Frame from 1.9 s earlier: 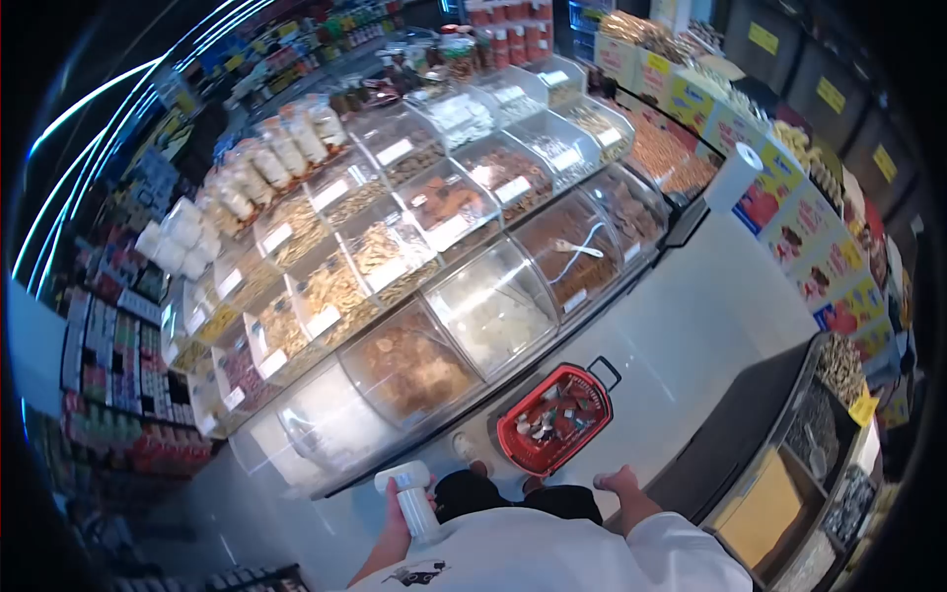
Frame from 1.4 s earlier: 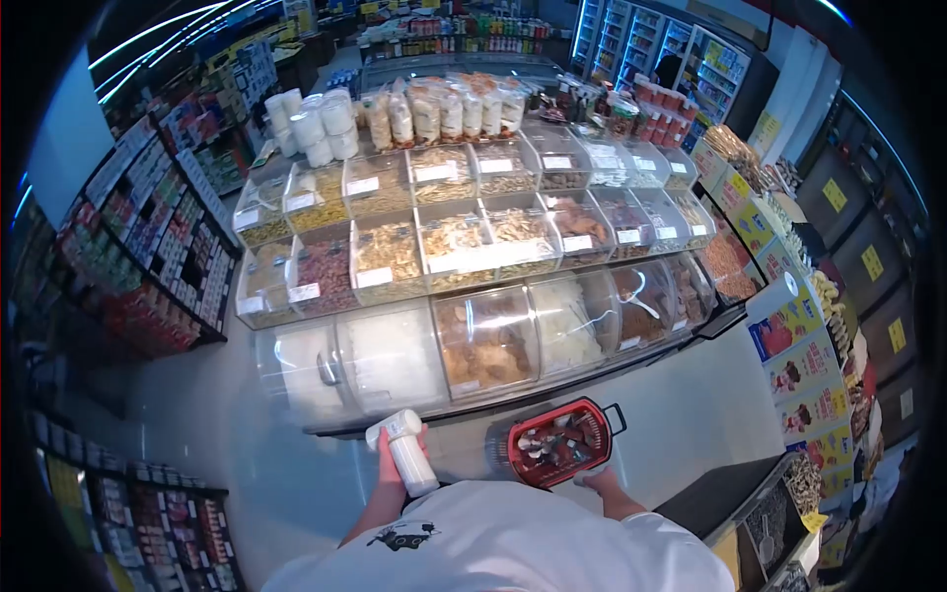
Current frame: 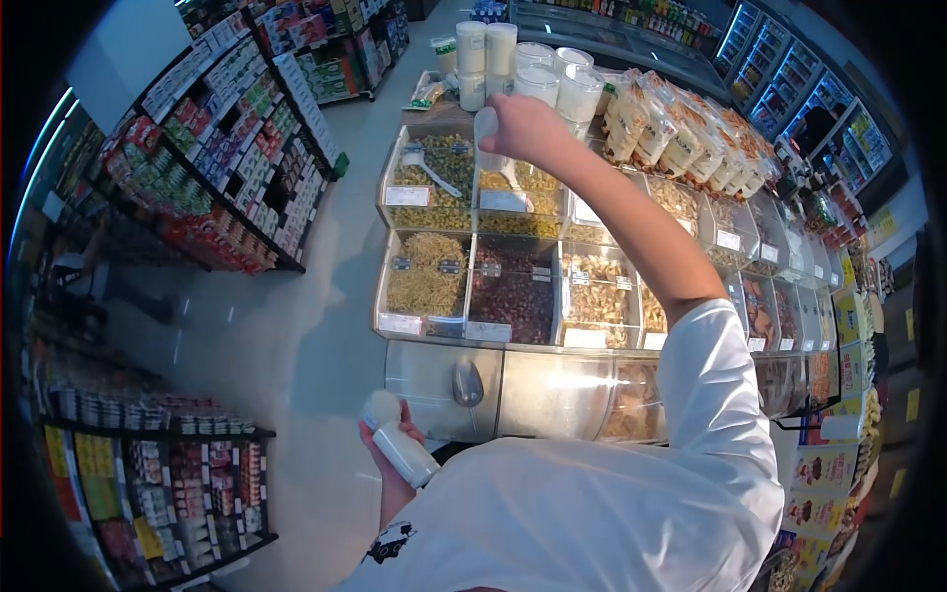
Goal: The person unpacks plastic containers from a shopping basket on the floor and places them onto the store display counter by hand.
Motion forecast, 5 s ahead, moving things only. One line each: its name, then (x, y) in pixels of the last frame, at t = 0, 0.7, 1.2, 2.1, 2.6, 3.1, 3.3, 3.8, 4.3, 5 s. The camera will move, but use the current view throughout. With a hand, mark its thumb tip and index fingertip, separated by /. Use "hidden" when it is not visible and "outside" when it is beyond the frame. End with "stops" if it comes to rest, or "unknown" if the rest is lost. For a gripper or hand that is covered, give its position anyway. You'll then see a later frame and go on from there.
clear plastic jar of white powder: (405, 453) (358, 398) (413, 373) (412, 356) (401, 286) (460, 79) (484, 70) (489, 72) (475, 75) (491, 76)
clear plastic jar of white powder: (382, 410) (339, 354) (405, 314) (564, 261) (545, 237) stops
left hand: (356, 422)/(397, 403) (318, 360)/(355, 345) (378, 313)/(433, 317) (415, 349)/(416, 348) (409, 289)/(388, 276) (480, 69)/(452, 38) (501, 62)/(477, 33) (510, 70)/(486, 55) (496, 103)/(476, 81) (508, 104)/(488, 82)
right hand: (485, 144)/(496, 111) (473, 114)/(484, 89) (446, 382)/(423, 348) (546, 275)/(572, 247) (530, 254)/(554, 226) stops

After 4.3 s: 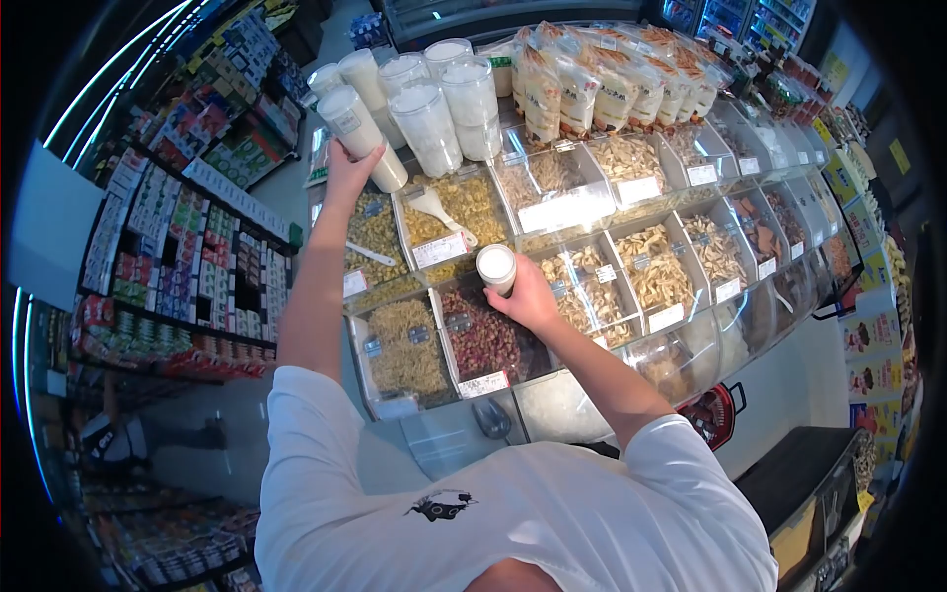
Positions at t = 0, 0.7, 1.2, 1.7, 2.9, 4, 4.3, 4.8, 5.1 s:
clear plastic jar of white powder: (352, 123) (370, 115) stops
clear plastic jar of white powder: (497, 269) (497, 269) (496, 269) (495, 269) (496, 295) (341, 176) (354, 163) (361, 171) (361, 171)
left hand: (384, 148)/(355, 132) (398, 142)/(368, 125) (392, 168)/(373, 158) (398, 147)/(375, 138) (463, 402)/(458, 385) (357, 180)/(337, 171) (371, 160)/(353, 153) (341, 263)/(338, 248) (349, 451)/(343, 442)
right hand: (490, 291)/(503, 256) (491, 291)/(502, 260) (490, 290)/(500, 262) (489, 290)/(500, 262) (485, 320)/(499, 287) (597, 432)/(599, 426) (624, 467)/(624, 461) (618, 459)/(618, 459) (621, 453)/(624, 454)

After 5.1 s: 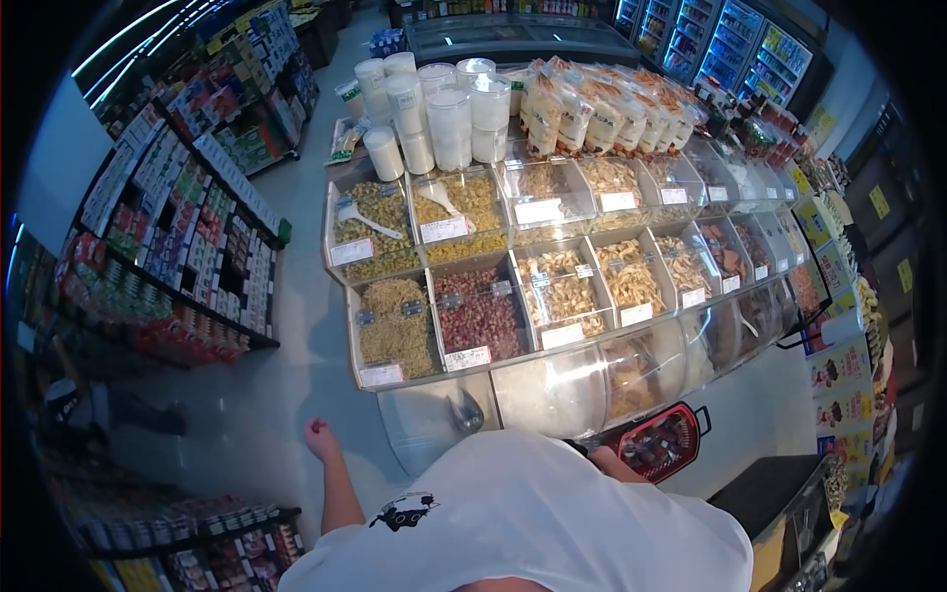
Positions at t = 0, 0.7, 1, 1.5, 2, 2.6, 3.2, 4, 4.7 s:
left hand: (322, 428)/(317, 418) (403, 474)/(405, 471) (383, 470)/(384, 468) (441, 485)/(443, 488) (490, 496)/(483, 497) (523, 496)/(523, 498) (549, 458)/(548, 460) (612, 510)/(607, 506) (621, 520)/(610, 523)
right hand: (589, 456)/(592, 459) (549, 446)/(552, 441) (554, 466)/(567, 461) (576, 485)/(578, 481) (613, 504)/(613, 499) (653, 543)/(653, 544) (667, 507)/(664, 511) (717, 492)/(715, 491) (690, 501)/(686, 501)

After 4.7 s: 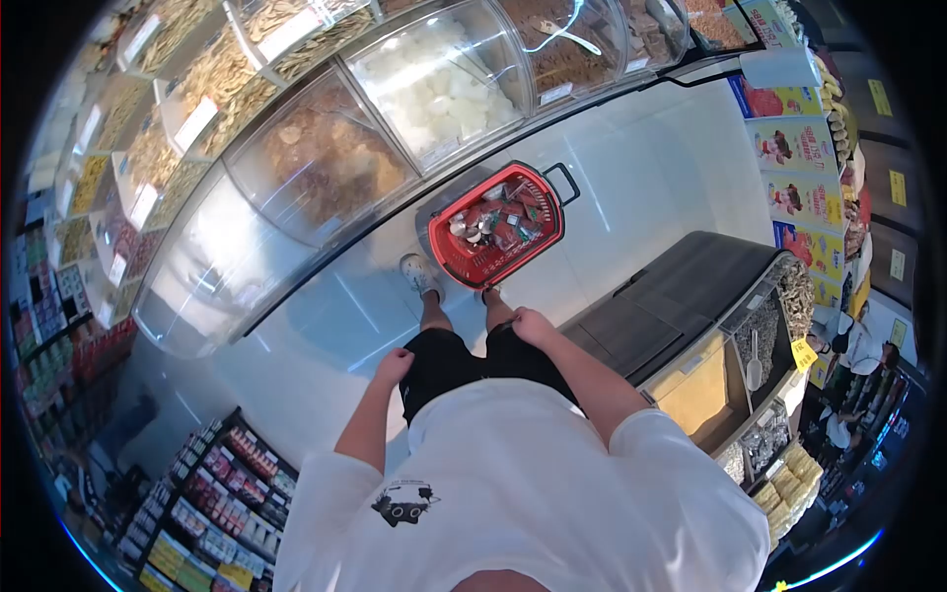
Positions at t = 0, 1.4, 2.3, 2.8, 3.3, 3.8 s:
clear plastic jar of white powder: hidden hidden (475, 230) (473, 229) (470, 237) (460, 252)
left hand: (412, 353)/(407, 355) (434, 332)/(415, 323) (435, 327)/(416, 319) (439, 320)/(422, 312) (428, 320)/(413, 309) (437, 282)/(435, 288)
right hand: (515, 321)/(514, 317) (468, 245)/(466, 243) (472, 253)/(479, 256) (464, 233)/(483, 226) (463, 242)/(477, 233) (460, 274)/(467, 256)

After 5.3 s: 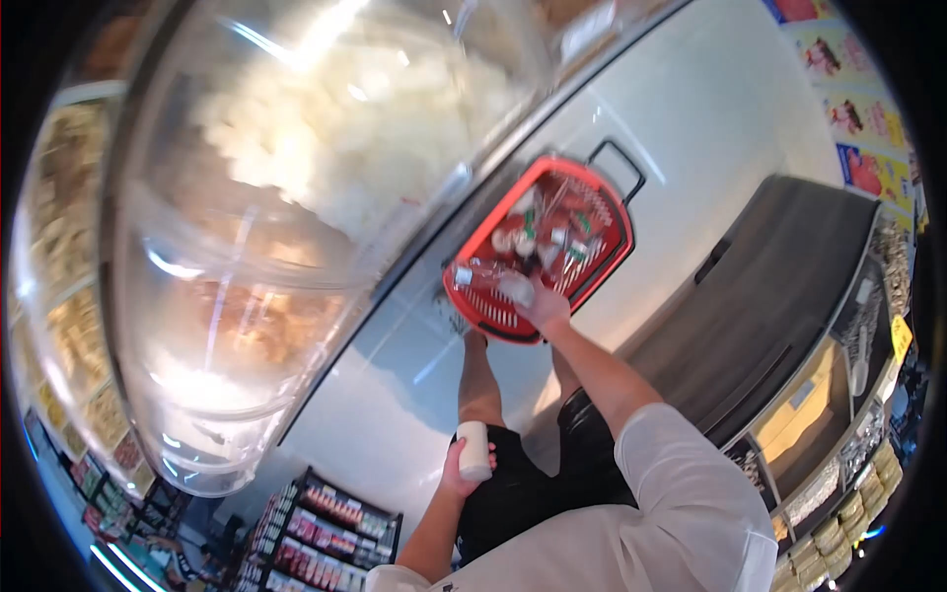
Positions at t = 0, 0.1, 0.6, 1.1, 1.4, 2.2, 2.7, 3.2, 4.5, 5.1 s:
clear plastic jar of white powder: (473, 451) (471, 460) (452, 560) (414, 577) (326, 583) (238, 574) (111, 553) hidden hidden hidden
clear plastic jar of white powder: (516, 289) (540, 296) (681, 343) (498, 438) (300, 515) hidden hidden hidden hidden hidden
left hand: (459, 440)/(485, 433) (459, 443)/(478, 438) (427, 535)/(438, 519) (398, 546)/(391, 530) (338, 568)/(329, 554) (240, 558)/(245, 542) (119, 543)/(109, 520) unknown
right hand: (518, 309)/(533, 274) (538, 311)/(561, 284) (678, 359)/(696, 305) (511, 463)/(517, 399) (314, 532)/(297, 499) unknown

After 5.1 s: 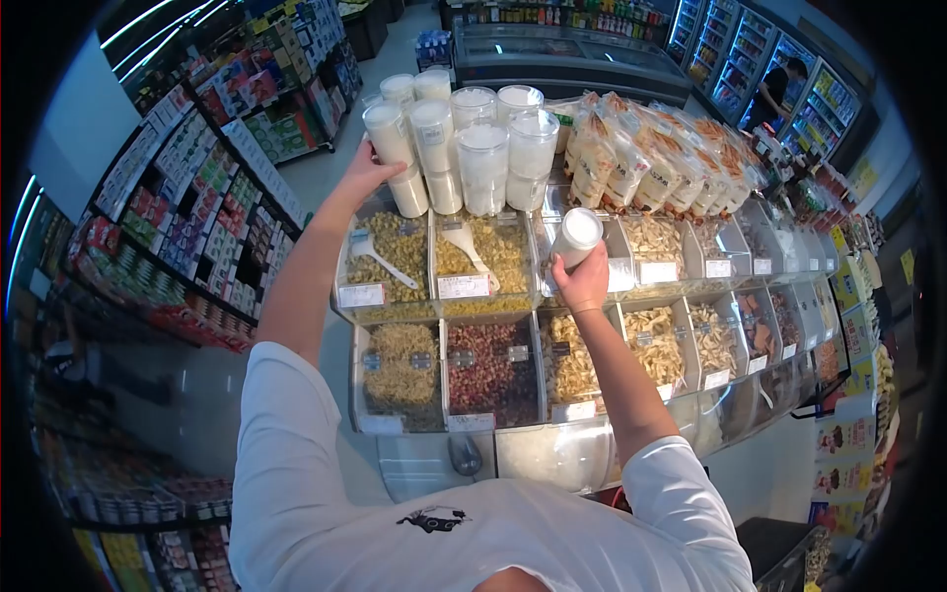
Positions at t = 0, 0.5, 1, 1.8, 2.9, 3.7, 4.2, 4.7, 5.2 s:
clear plastic jar of white powder: (577, 237) (579, 239) (578, 238) (579, 239) (578, 238) (569, 242) (446, 434) (369, 340) (407, 192)
left hand: (407, 165)/(389, 141) (412, 189)/(395, 162) (411, 183)/(393, 156) (420, 166)/(395, 143) (419, 179)/(399, 160) (447, 437)/(451, 427) (455, 454)/(435, 426) (383, 356)/(359, 327) (420, 200)/(398, 190)
right hand: (555, 259)/(590, 234) (555, 257)/(590, 236) (555, 256)/(590, 236) (555, 258)/(590, 238) (555, 259)/(592, 235) (553, 261)/(581, 242) (450, 459)/(460, 423) (515, 374)/(520, 357) (521, 380)/(520, 364)

